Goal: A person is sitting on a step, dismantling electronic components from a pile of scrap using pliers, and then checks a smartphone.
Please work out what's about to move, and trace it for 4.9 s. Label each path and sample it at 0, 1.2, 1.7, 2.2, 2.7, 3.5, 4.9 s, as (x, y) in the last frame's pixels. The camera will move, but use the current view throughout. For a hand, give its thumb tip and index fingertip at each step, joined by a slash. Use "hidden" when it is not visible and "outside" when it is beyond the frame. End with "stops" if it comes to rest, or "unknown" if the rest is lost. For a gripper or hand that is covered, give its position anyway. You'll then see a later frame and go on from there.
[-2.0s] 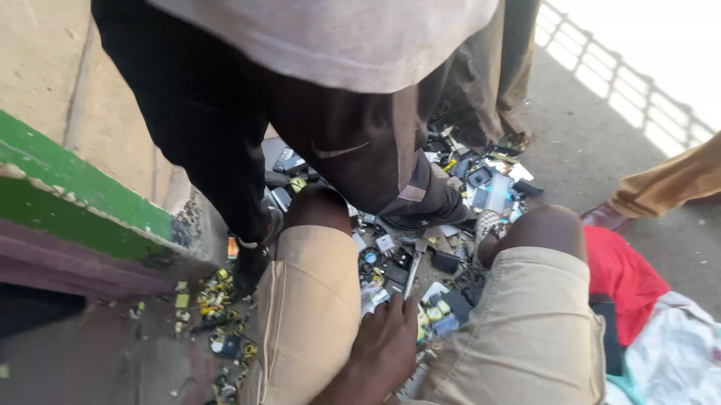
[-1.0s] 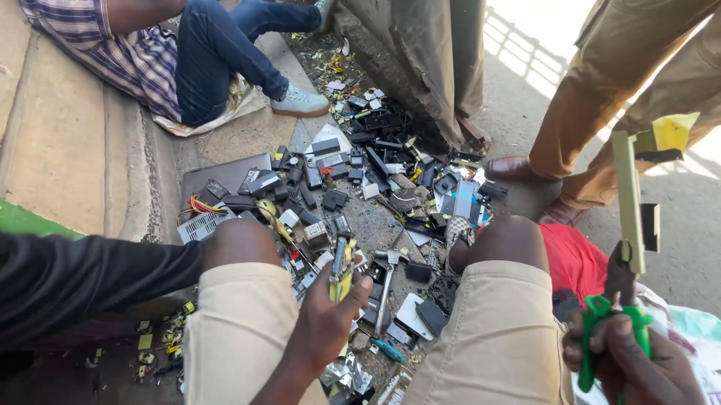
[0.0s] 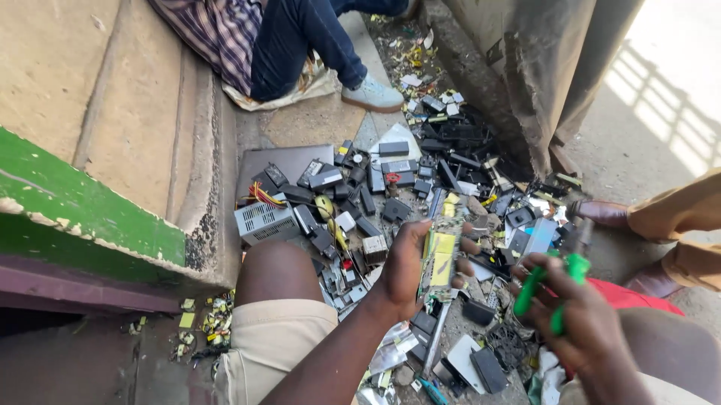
circuit board with yellow components: (442, 253) (438, 248) (444, 247) (445, 248) (439, 248) (434, 250) (405, 241)
green-handled pliers: (563, 270) (484, 273) (488, 274) (487, 274) (483, 275) (475, 278) (462, 288)
left hand: (429, 220)/(474, 229) (417, 241)/(404, 217) (422, 251)/(421, 214) (424, 253)/(420, 213) (424, 251)/(411, 215) (427, 247)/(427, 218) (404, 219)/(405, 205)
right hand: (552, 262)/(531, 260) (472, 281)/(465, 283) (478, 279)/(469, 282) (478, 278)/(464, 276) (470, 282)/(464, 285) (461, 287)/(452, 288) (445, 303)/(438, 302)

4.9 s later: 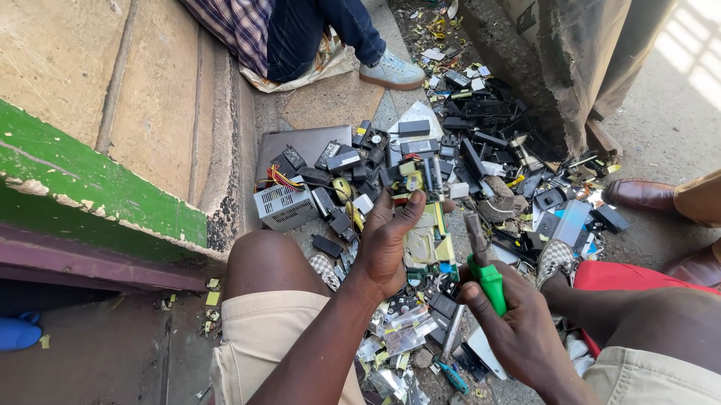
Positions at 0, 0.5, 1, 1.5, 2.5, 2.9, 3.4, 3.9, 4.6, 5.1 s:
circuit board with yellow components: (424, 219) (404, 213) (409, 217) (393, 218) (398, 227) (386, 227) (417, 244) (393, 229) (398, 226) (387, 233)
green-handled pliers: (484, 270) (476, 275) (472, 275) (457, 281) (461, 266) (446, 265) (524, 253) (456, 270) (434, 281) (451, 305)
left hand: (422, 196)/(424, 181) (402, 187)/(410, 184) (407, 190)/(419, 176) (394, 186)/(409, 180) (391, 190)/(417, 208) (382, 196)/(403, 208) (414, 207)/(426, 208) (388, 196)/(408, 211) (410, 207)/(418, 225) (397, 213)/(415, 207)
right hand: (466, 285)/(459, 283) (460, 298)/(473, 283) (456, 295)/(479, 276) (441, 296)/(466, 314) (471, 292)/(469, 266) (461, 285)/(464, 280) (498, 257)/(488, 286) (483, 308)/(457, 268) (425, 300)/(439, 292) (437, 328)/(452, 325)

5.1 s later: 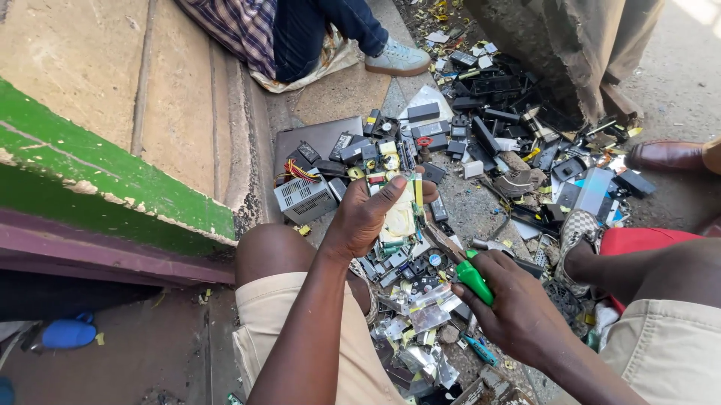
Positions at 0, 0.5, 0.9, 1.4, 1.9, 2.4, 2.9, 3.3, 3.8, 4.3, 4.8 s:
circuit board with yellow components: (398, 202) (411, 208) (412, 211) (407, 222) (402, 202) (407, 196) (412, 196) (427, 185) (495, 247) (439, 235) (427, 228)
green-handled pliers: (465, 268) (476, 248) (463, 252) (474, 269) (466, 261) (473, 253) (475, 251) (487, 240) (541, 222) (504, 245) (489, 248)
left hand: (405, 181)/(423, 177) (418, 189)/(402, 209) (434, 191)/(393, 210) (411, 197)/(419, 188) (404, 173)/(402, 181) (414, 168)/(393, 188) (426, 178)/(421, 177) (445, 198)/(438, 189) (447, 220)/(460, 179) (455, 249)/(448, 181) (454, 239)/(453, 186)
right hand: (453, 290)/(468, 287) (465, 270)/(470, 247) (451, 269)/(469, 267) (466, 291)/(463, 302) (471, 270)/(462, 292) (458, 275)/(461, 251) (463, 274)/(461, 262) (471, 252)/(482, 256) (517, 235)/(515, 232) (492, 263)/(490, 267) (491, 264)/(470, 280)

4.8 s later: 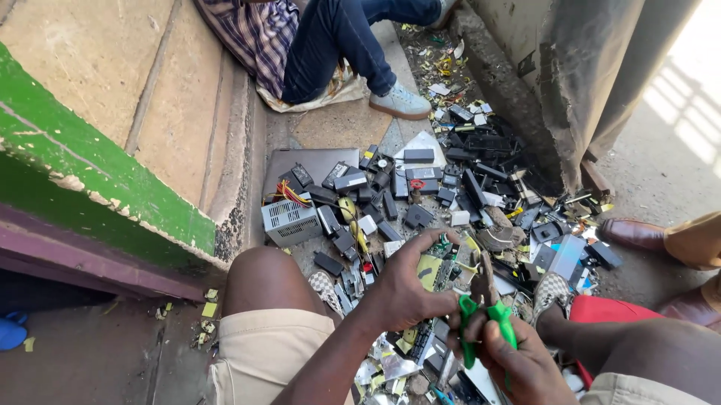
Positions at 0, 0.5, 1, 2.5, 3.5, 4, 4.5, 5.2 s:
circuit board with yellow components: (431, 281) (424, 266) (428, 280) (429, 308) (412, 275) (407, 277) (405, 274) (476, 264)
green-handled pliers: (488, 309) (476, 311) (475, 310) (490, 321) (485, 334) (464, 366) (461, 314) (519, 295)
left hand: (458, 298)/(461, 243) (437, 237)/(423, 221) (444, 241)/(439, 235) (448, 250)/(459, 245) (431, 221)/(419, 242) (419, 208)/(435, 228) (394, 215)/(428, 218) (480, 271)/(487, 260)
right hand: (489, 326)/(464, 339) (462, 325)/(445, 312) (460, 321)/(460, 325) (471, 345)/(474, 331) (482, 360)/(490, 354) (465, 390)/(472, 382) (462, 312)/(434, 319) (498, 308)/(494, 306)

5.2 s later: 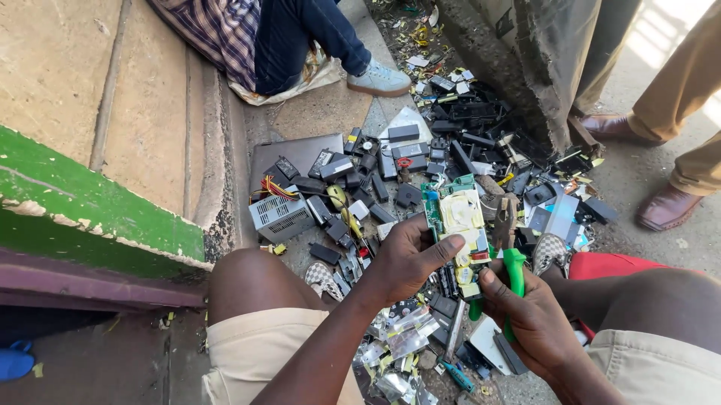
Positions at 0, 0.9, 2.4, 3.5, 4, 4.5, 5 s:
circuit board with yellow components: (457, 233) (420, 223) (395, 234) (397, 203) (398, 198) (404, 205) (382, 196)
green-handled pliers: (506, 259) (480, 269) (476, 260) (431, 306) stops
teal-handled screwdriver: (455, 373) (455, 373) (455, 373) (455, 373) (457, 355) (460, 328) (465, 287)
left hand: (461, 240)/(469, 227) (423, 208)/(429, 198) (397, 207)/(414, 207) (398, 178)/(417, 201) (392, 181)/(418, 201) (383, 168)/(420, 184) (341, 153)/(401, 169)
right hand: (487, 274)/(483, 273) (463, 290)/(453, 269) (465, 282)/(483, 286) (432, 319)/(443, 321) (429, 324)/(436, 323) (453, 375)/(455, 368) (457, 298)/(457, 276)

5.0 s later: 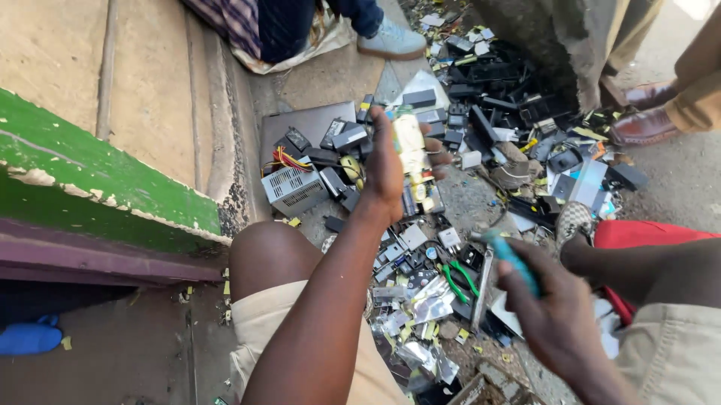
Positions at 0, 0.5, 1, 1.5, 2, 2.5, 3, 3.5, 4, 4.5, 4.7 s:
circuit board with yellow components: (412, 158) (406, 168) (393, 170) (398, 167) (414, 180) (403, 176) (396, 173) (398, 176) (419, 186) (409, 171) (407, 167)
teal-handled screwdriver: (504, 252) (490, 244) (473, 245) (469, 229) (504, 229) (491, 237) (484, 229) (489, 222) (506, 257) (502, 228) (502, 216)
left hand: (369, 111)/(432, 128) (371, 136)/(427, 144) (392, 138)/(415, 143) (398, 142)/(414, 141) (435, 164)/(445, 175) (410, 149)/(422, 155) (395, 148)/(412, 152) (405, 151)/(423, 159) (418, 150)/(453, 158) (415, 140)/(440, 150) (417, 142)/(439, 156)
right hand: (497, 263)/(494, 240) (500, 274)/(496, 235) (474, 273)/(484, 232) (467, 260)/(479, 218) (525, 241)/(496, 233) (500, 252)/(492, 225) (492, 251)/(486, 221) (504, 239)/(481, 222) (528, 263)/(484, 258) (508, 247)/(510, 230) (508, 237)/(508, 214)

